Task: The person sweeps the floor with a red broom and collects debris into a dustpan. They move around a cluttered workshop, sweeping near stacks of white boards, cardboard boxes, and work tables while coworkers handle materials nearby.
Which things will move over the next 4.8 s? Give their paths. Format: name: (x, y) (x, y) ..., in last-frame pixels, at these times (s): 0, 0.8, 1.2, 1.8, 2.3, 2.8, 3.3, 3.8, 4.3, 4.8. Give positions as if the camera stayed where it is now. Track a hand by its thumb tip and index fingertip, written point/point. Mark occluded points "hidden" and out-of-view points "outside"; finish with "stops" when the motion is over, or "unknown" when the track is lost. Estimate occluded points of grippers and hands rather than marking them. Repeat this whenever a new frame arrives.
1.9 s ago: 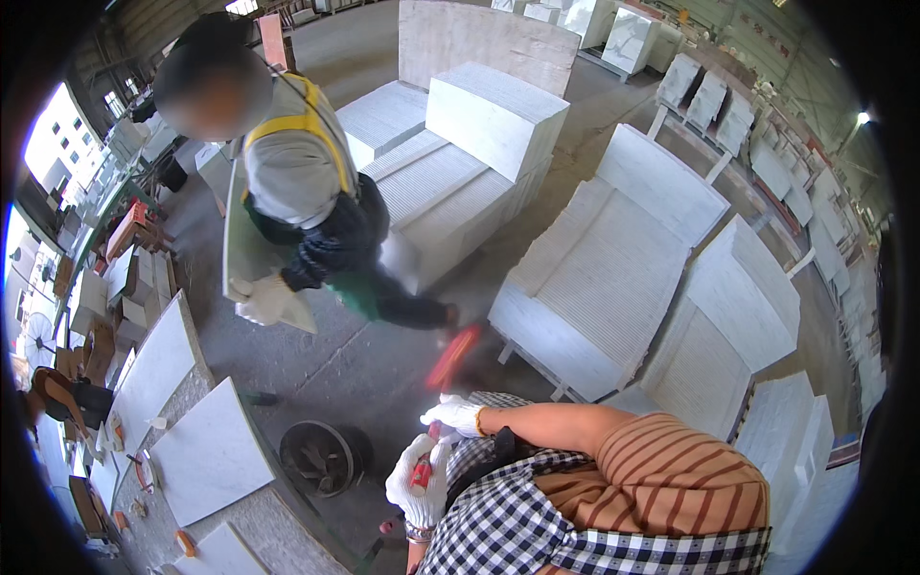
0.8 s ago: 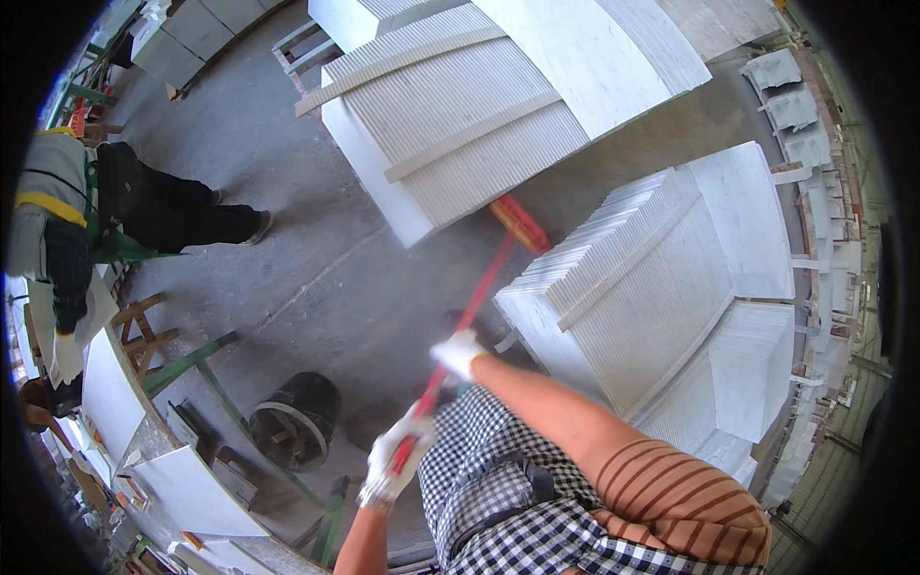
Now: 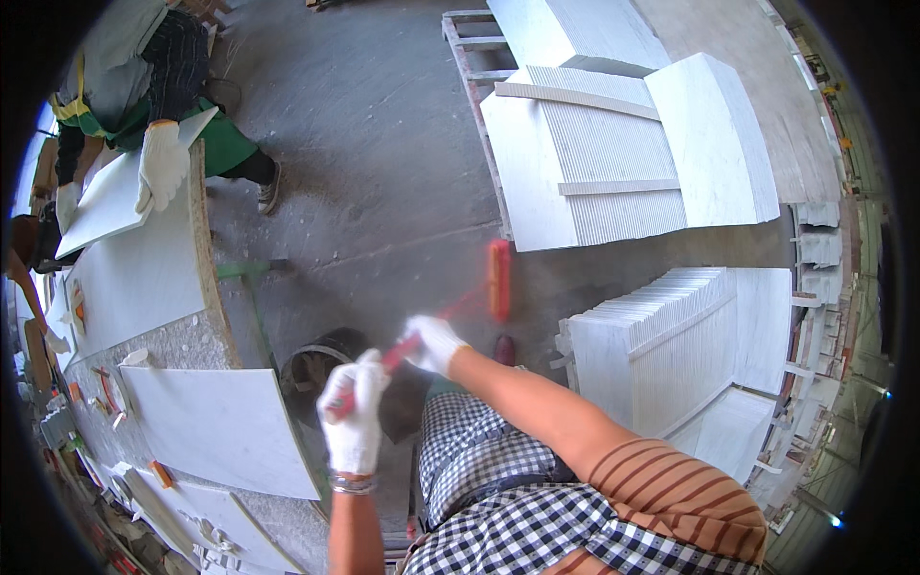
red broom: (436, 325) (374, 269) (405, 231) (470, 236) (486, 279) (493, 313) (460, 238) (404, 126) (349, 214) (391, 196)
left hand: (371, 367)/(374, 369) (370, 359)/(362, 356) (425, 277)/(419, 282) (579, 246)/(438, 185) (325, 437)/(210, 450) (494, 434)/(469, 442) (497, 412)/(481, 416) (509, 433)/(505, 441) (434, 519)/(438, 536) (432, 500)/(439, 501)
right hand: (408, 326)/(407, 327) (369, 267)/(376, 273) (396, 246)/(407, 242) (431, 247)/(442, 242) (495, 276)/(507, 277) (501, 310)/(516, 302) (473, 225)/(468, 229) (431, 77)/(415, 91) (368, 192)/(358, 197) (434, 148)/(419, 155)

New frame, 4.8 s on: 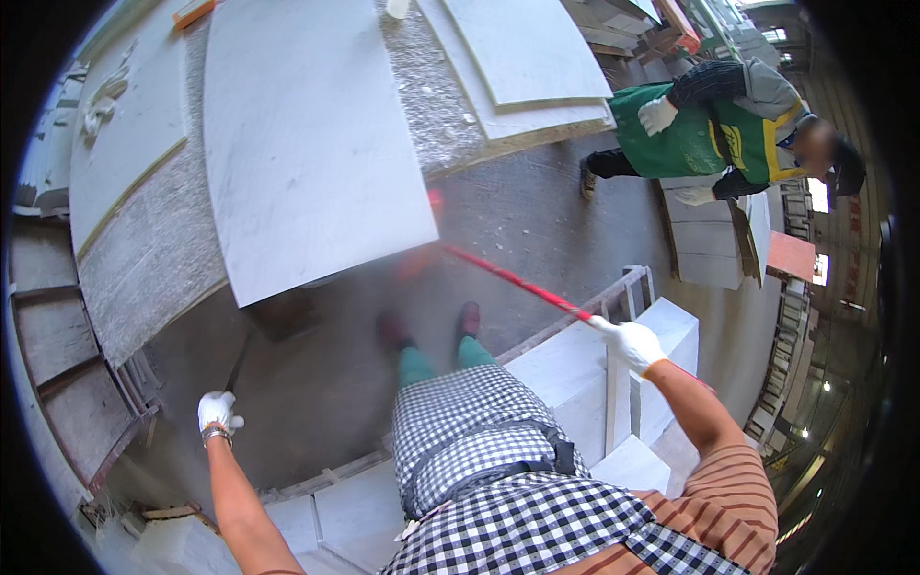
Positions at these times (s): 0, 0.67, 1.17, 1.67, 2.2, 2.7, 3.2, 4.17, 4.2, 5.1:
red broom: (558, 302) (628, 279) (648, 272) (568, 229) (630, 216) (639, 207) (633, 153) (673, 85) (669, 83) (641, 67)
dark long-handled dustpan: (276, 313) (316, 330) (388, 319) (430, 282) (438, 239) (456, 215) (485, 198) (470, 211) stops
left hand: (228, 395)/(229, 402) (285, 450)/(291, 453) (354, 454)/(355, 457) (407, 387)/(411, 395) (439, 304)/(440, 313) (472, 274)/(476, 276) (492, 242)/(505, 234) (610, 149)/(592, 156) (619, 140)/(600, 144) (670, 87)/(669, 94)
right hand: (606, 336)/(595, 322) (657, 304)/(647, 296) (662, 287)/(654, 281) (582, 239)/(577, 245) (647, 246)/(637, 238) (664, 242)/(656, 236) (659, 200)/(651, 189) (667, 94)/(671, 96) (664, 91)/(667, 93) (626, 77)/(628, 77)

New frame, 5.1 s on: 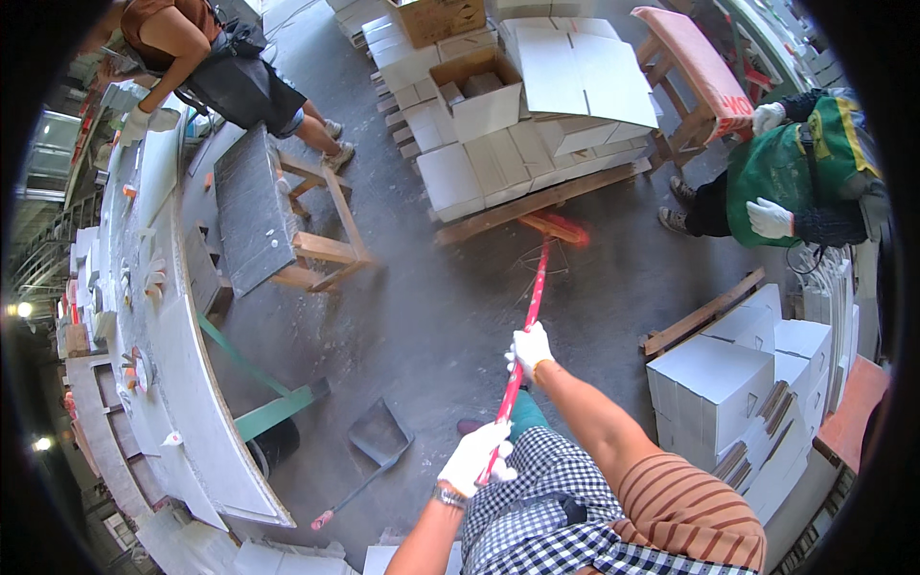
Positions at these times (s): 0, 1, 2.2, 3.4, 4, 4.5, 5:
red broom: (528, 328) (387, 400) (301, 185) (283, 155) (259, 118) (227, 101) (247, 115)
left hand: (502, 433)/(508, 434) (374, 539)/(383, 528) (268, 296)/(276, 299) (239, 236)/(250, 243) (234, 136)/(244, 161) (234, 103)/(239, 104) (257, 126)/(265, 122)
right hand: (513, 336)/(521, 332) (385, 429)/(387, 433) (306, 221)/(309, 224) (285, 194)/(286, 195) (258, 141)/(265, 140) (230, 117)/(237, 117) (256, 128)/(260, 126)

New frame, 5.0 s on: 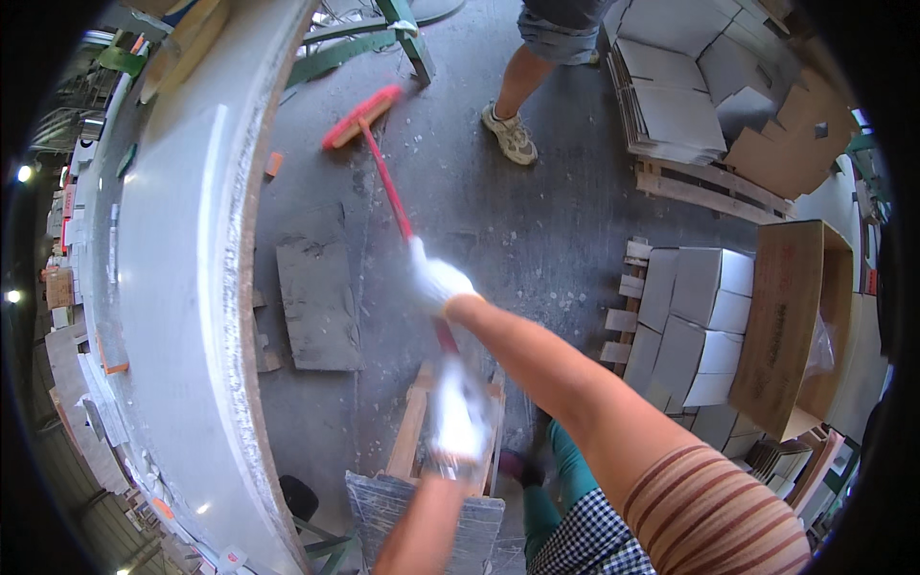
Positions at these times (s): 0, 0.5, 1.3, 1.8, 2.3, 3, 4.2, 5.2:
red broom: (407, 233) (427, 319) (428, 307) (484, 349) (512, 335) (566, 356) (539, 454) (535, 515)
left hand: (442, 357)/(468, 373) (501, 555)/(523, 560) (489, 537)/(516, 554) outside (513, 551)/(527, 562) outside outside outside
right hand: (415, 271)/(420, 248) (422, 364)/(443, 317) (423, 349)/(443, 321) (465, 410)/(493, 365) (485, 369)/(509, 345) (539, 386)/(557, 373) (505, 491)/(518, 484) (521, 531)/(528, 497)

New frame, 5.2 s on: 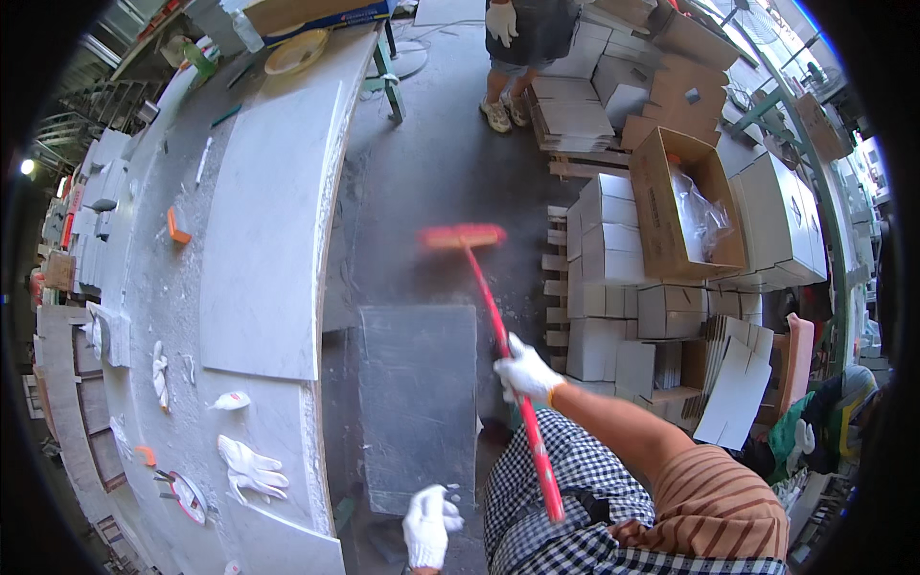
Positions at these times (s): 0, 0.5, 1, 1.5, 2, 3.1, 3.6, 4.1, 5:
red broom: (506, 352) (556, 345) (502, 348) (505, 247) (505, 145) (556, 310) (507, 418) (494, 411) (387, 351)
wooden stool with dark gray top: (418, 407) (423, 412) (442, 413) (434, 315) (447, 199) (457, 155) stops
left hand: (443, 499)/(446, 490) (366, 431)/(364, 444) (392, 437)/(389, 457) (371, 349)/(378, 368) (399, 239)/(398, 256) (486, 359)/(481, 359) (491, 529)/(501, 530) (476, 491)/(501, 493) (387, 420)/(399, 426)
right hand: (497, 365)/(497, 340) (582, 393)/(580, 391) (511, 390)/(506, 382) (498, 272)/(500, 270) (493, 150)/(496, 149) (548, 329)/(547, 332) (493, 434)/(495, 438) (481, 416)/(486, 421) (379, 365)/(396, 355)

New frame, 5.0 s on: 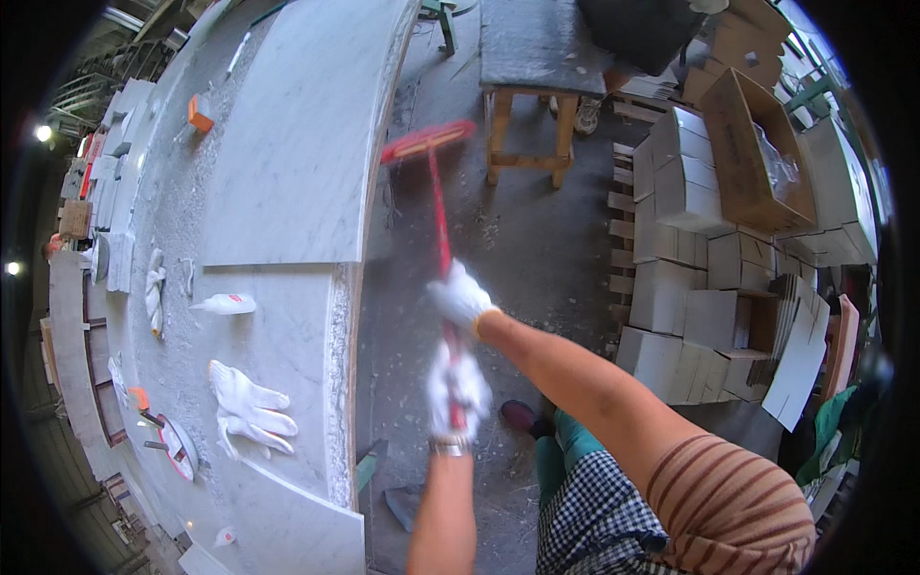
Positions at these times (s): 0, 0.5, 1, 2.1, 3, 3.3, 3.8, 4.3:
red broom: (446, 266) (482, 380) (496, 350) (572, 354) (532, 499) (528, 540) (519, 429) (538, 506)
left hand: (441, 354)/(458, 360) (504, 541)/(532, 522) (511, 482)/(537, 467) (549, 498)/(570, 491) outside outside (530, 520)/(543, 522) outside
right hand: (432, 286)/(451, 278) (481, 449)/(497, 419) (486, 384)/(501, 376) (551, 379)/(565, 374) (511, 513)/(526, 505) (502, 563)/(518, 555) (508, 450)/(518, 439) (528, 524)/(544, 512)

